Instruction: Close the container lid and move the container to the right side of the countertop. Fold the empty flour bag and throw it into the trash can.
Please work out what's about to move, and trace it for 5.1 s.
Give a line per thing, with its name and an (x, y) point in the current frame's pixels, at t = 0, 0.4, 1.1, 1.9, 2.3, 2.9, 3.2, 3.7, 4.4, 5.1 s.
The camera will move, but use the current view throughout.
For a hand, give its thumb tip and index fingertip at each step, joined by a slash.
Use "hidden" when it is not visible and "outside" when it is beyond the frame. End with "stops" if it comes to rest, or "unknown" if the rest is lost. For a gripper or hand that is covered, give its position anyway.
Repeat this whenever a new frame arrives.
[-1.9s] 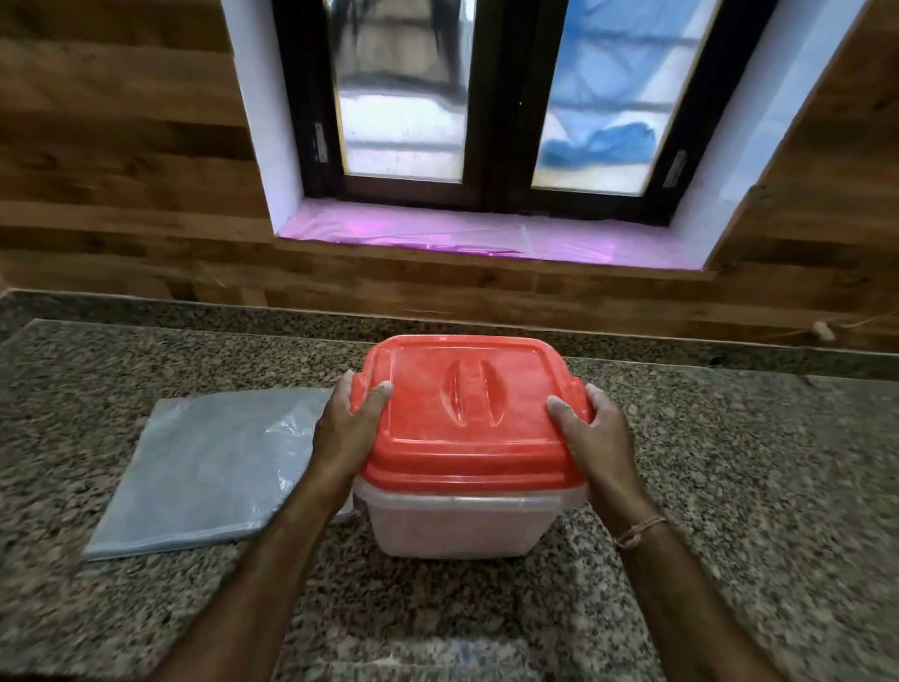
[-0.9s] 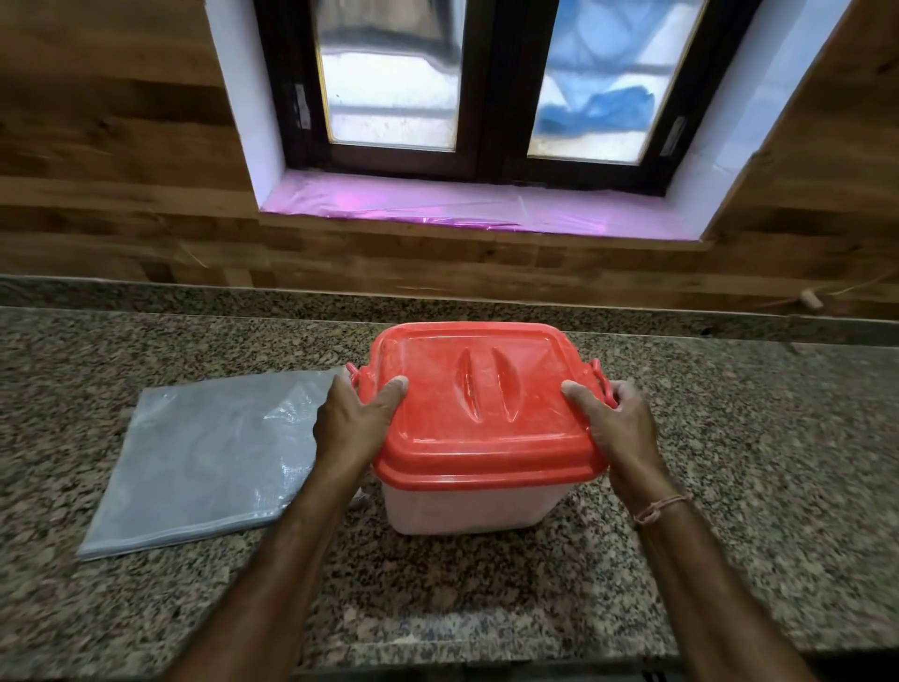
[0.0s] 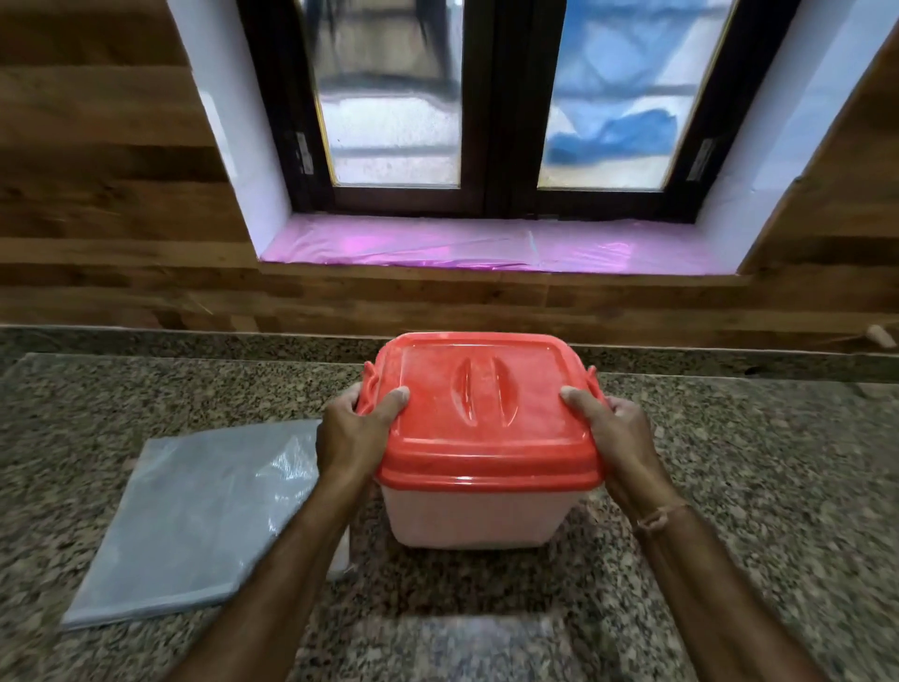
red container lid: (485, 404) (490, 325) (479, 320) stops
translucent flour container: (478, 506) (487, 411) (477, 395) stops
empty plastic flour bag: (204, 518) (204, 518) (204, 518) (250, 536) (241, 558) (251, 565) (237, 571) (267, 550) (241, 425) (267, 561)
left hand: (405, 386)/(395, 395) (430, 311)/(418, 323) (346, 411)/(314, 405) (215, 594)/(222, 491) (223, 484)/(210, 443) (209, 469)/(212, 475) (195, 475)/(198, 485) (192, 486)/(188, 501) (120, 447)/(133, 473) (197, 579)/(186, 534)
right hand: (566, 389)/(569, 408) (551, 312)/(557, 330) (546, 398)/(532, 412) (306, 461)/(338, 470) (315, 421)/(312, 445) (334, 462)/(340, 481) (348, 497)/(354, 513) (318, 518)/(323, 511) (293, 429)/(287, 454) (325, 571)/(332, 590)

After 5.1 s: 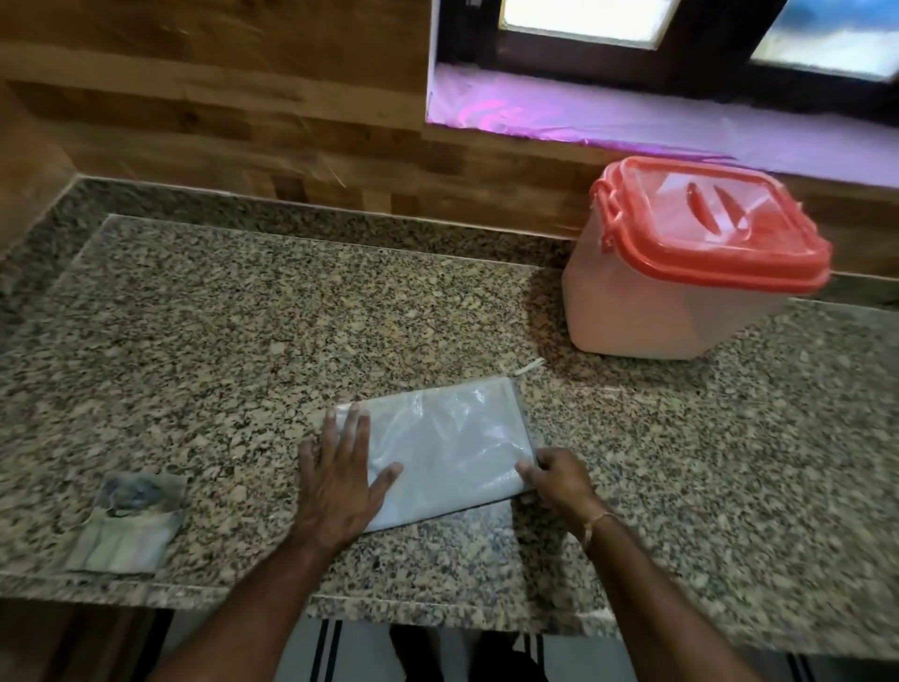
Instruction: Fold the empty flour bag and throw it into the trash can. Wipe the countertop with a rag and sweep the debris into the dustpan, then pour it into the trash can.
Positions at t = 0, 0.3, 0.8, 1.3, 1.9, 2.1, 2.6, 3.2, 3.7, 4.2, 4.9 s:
empty plastic flour bag: (438, 450) (446, 446) (447, 439) (476, 361) (367, 488) (267, 608) outside outside outside outside outside
left hand: (396, 463)/(360, 420) (416, 456)/(372, 424) (408, 414)/(406, 422) (427, 394)/(430, 411) (331, 525)/(314, 516) (219, 663)/(194, 650) outside outside outside outside outside
right hand: (517, 463)/(522, 480) (494, 448)/(525, 441) (492, 431)/(479, 419) (545, 378)/(529, 398) (442, 488)/(478, 479) (313, 588)/(310, 562) outside outside outside outside outside

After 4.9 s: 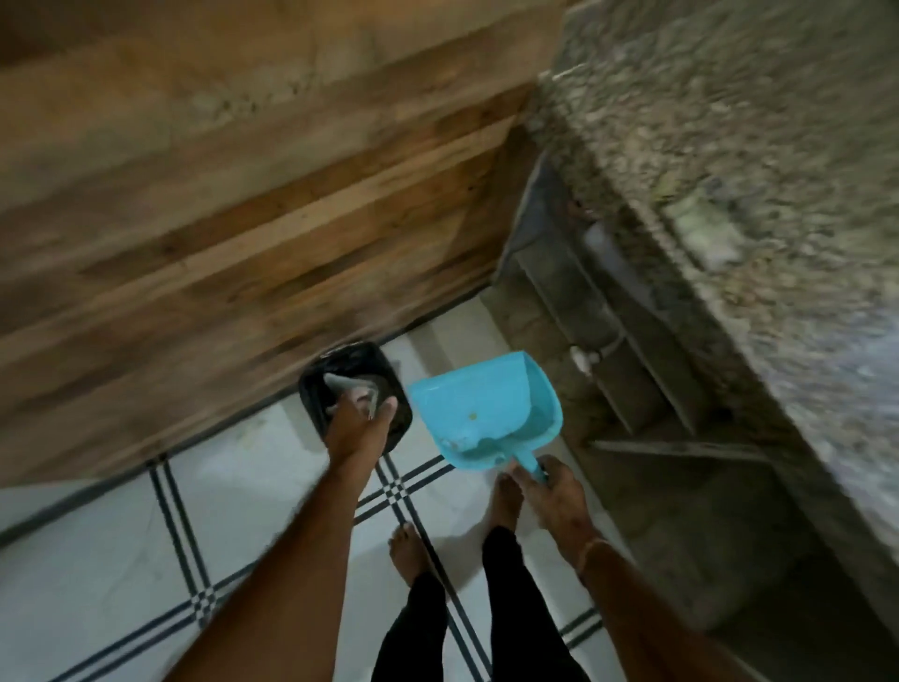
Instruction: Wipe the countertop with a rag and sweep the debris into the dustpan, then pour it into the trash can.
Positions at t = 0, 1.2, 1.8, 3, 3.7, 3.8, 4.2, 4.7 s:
blue dustpan: (489, 411) (678, 434) (795, 612) outside outside outside outside outside
small greenish rag: (707, 225) (748, 252) (872, 336) outside outside outside outside outside
left hand: (394, 401)/(370, 393) (744, 272)/(745, 229) (859, 352)/(857, 320) outside outside outside outside outside
right hand: (510, 461)/(524, 472) (675, 504)/(669, 519) (726, 666)/outside outside outside outside outside outside

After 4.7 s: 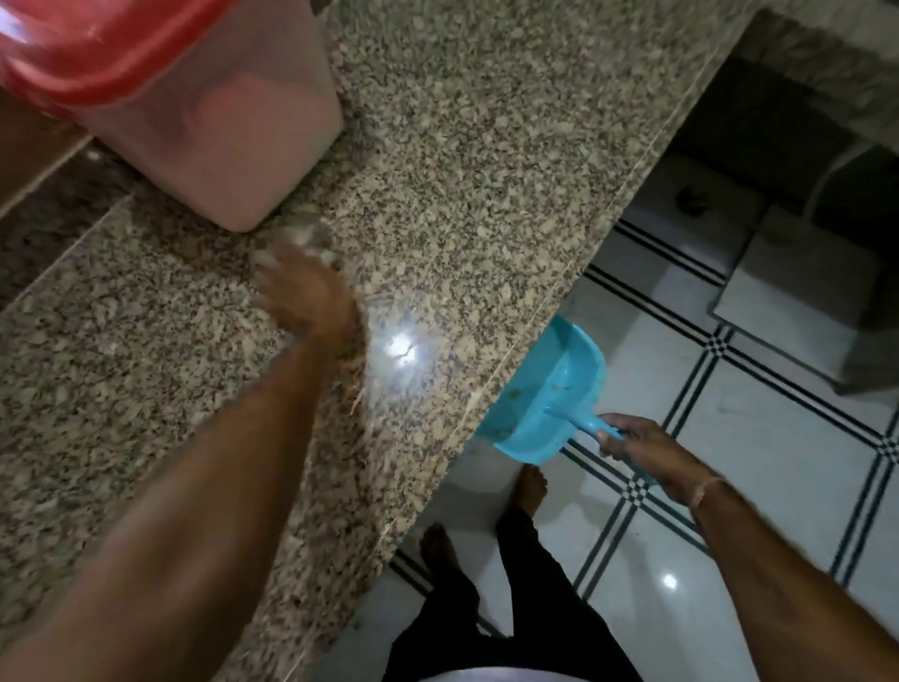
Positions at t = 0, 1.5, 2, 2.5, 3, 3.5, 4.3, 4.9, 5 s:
blue dustpan: (548, 394) (598, 332) (560, 388) (534, 425) (530, 421) (515, 422) (525, 433) (537, 422) (544, 415)
small greenish rag: (302, 242) (574, 186) (459, 371) (354, 311) (348, 350) (339, 393) (402, 412) (427, 382) (443, 351)
left hand: (305, 261)/(276, 242) (580, 179)/(571, 180) (463, 402)/(482, 373) (350, 307)/(346, 300) (340, 360)/(327, 350) (340, 414)/(317, 403) (418, 422)/(392, 418) (446, 396)/(412, 391) (465, 358)/(427, 358)
right hand: (599, 434)/(588, 431) (646, 387)/(636, 380) (621, 446)/(610, 436) (600, 480)/(588, 474) (582, 471)/(571, 464) (569, 451)/(558, 446) (600, 444)/(586, 442) (605, 442)/(591, 439) (609, 439)/(594, 437)

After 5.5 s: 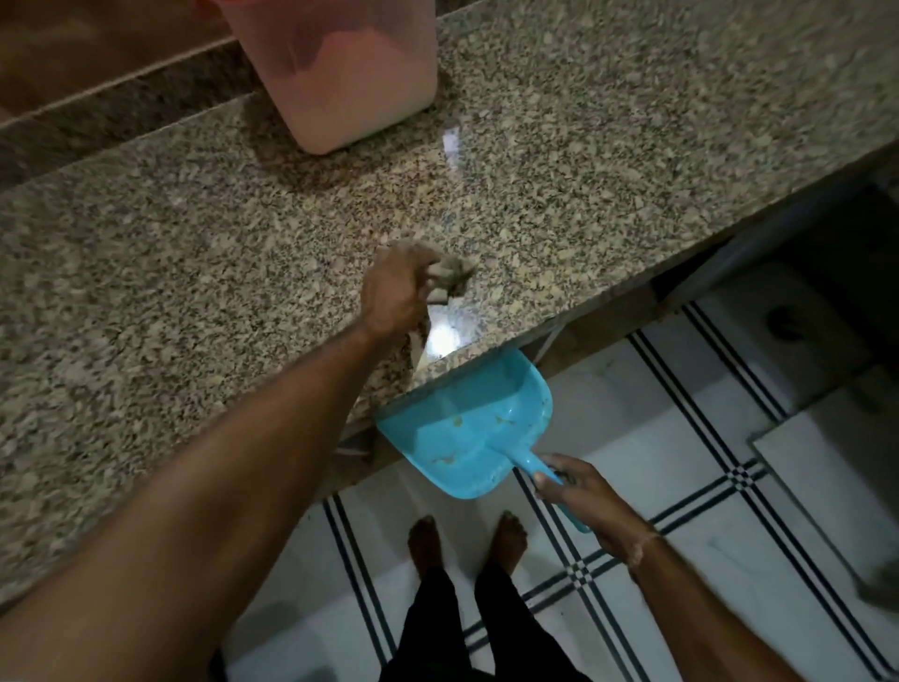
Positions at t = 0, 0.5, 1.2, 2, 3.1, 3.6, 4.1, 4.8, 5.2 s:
blue dustpan: (471, 423) (450, 428) (449, 427) (450, 430) (464, 427) (451, 440) (467, 427) (375, 548) outside
small greenish rag: (444, 276) (394, 332) (450, 357) (408, 349) (446, 377) (455, 355) (437, 383) (317, 552) outside
left hand: (435, 278)/(443, 278) (389, 327)/(399, 327) (442, 363)/(430, 361) (413, 355)/(398, 355) (439, 385)/(436, 390) (448, 365)/(433, 361) (430, 391)/(433, 396) (339, 546)/(318, 578) outside
right hand: (533, 476)/(523, 470) (500, 483)/(492, 474) (498, 470)/(488, 466) (506, 471)/(496, 462) (511, 467)/(501, 457) (514, 485)/(505, 477) (514, 473)/(504, 466) (442, 585)/(433, 587) outside

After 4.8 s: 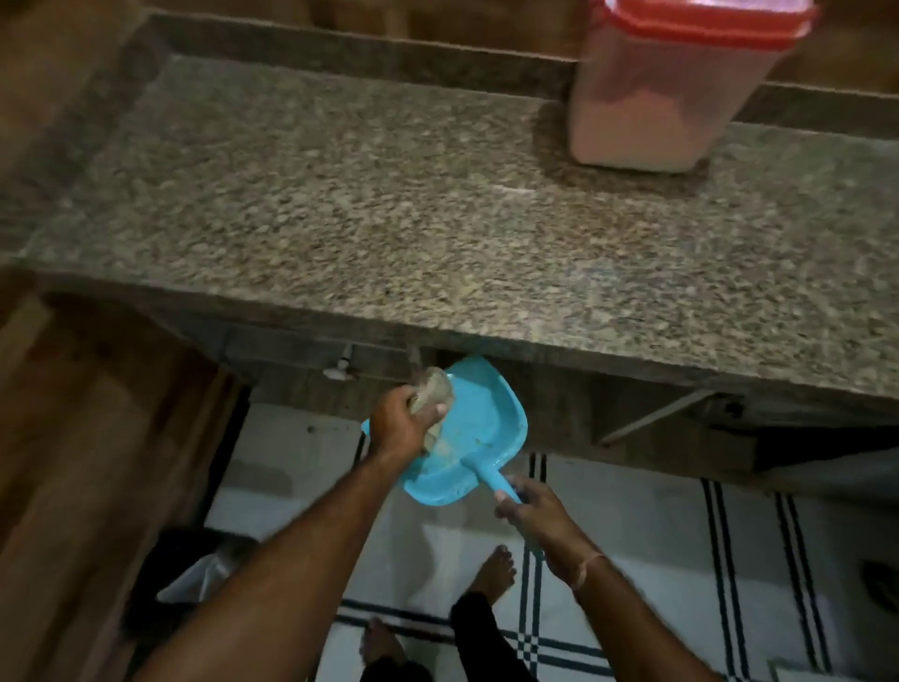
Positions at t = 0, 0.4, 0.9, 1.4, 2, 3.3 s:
blue dustpan: (464, 433) (258, 537) (181, 601) (170, 595) (189, 585) (37, 565)
small greenish rag: (431, 402) (180, 577) (105, 659) (135, 660) (152, 649) (82, 309)
left hand: (445, 411)/(423, 417) (193, 563)/(186, 582) (108, 645)/(115, 662) (131, 654)/(139, 660) (149, 644)/(155, 652) (62, 303)/(57, 310)
right hand: (496, 492)/(490, 487) (316, 584)/(322, 582) (197, 607)/(215, 609) (191, 608)/(202, 608) (235, 599)/(249, 587) (113, 294)/(117, 288)

